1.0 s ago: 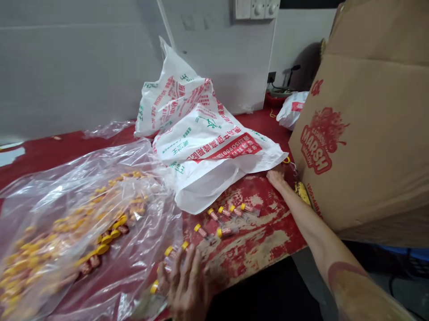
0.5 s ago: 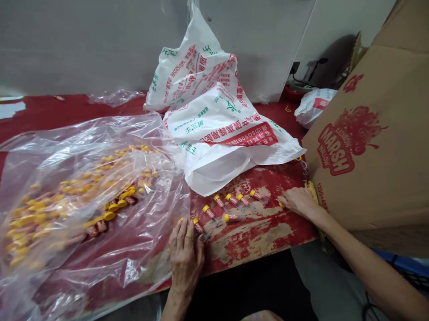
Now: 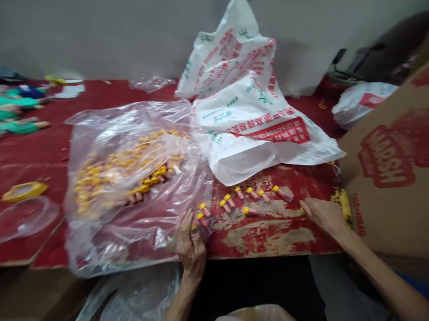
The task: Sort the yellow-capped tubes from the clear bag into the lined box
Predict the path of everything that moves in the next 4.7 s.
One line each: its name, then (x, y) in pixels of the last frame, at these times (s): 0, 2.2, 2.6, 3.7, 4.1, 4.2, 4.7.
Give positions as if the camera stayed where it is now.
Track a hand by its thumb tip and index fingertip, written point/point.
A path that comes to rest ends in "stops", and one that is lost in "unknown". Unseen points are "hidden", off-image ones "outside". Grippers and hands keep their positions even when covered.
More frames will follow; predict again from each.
bunch of yellow-capped tubes: (208, 213) (208, 213) (216, 217) (208, 237) (116, 316) outside hidden
right hand: (302, 204)/(306, 209) (162, 311)/(155, 314) (216, 239)/(208, 233) (222, 226)/(223, 222) (213, 265)/(207, 254) (233, 249)/(224, 239) (257, 219)/(251, 207)

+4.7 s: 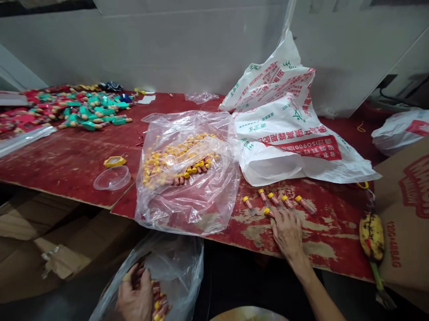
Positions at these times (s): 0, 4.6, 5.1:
yellow-capped tube: (306, 204) (301, 200) (172, 264)
left hand: (150, 266)/(144, 265) (229, 243)/(227, 236) (168, 257)/(173, 250)
right hand: (277, 220)/(273, 209) (297, 201)/(301, 192) (209, 255)/(206, 232)

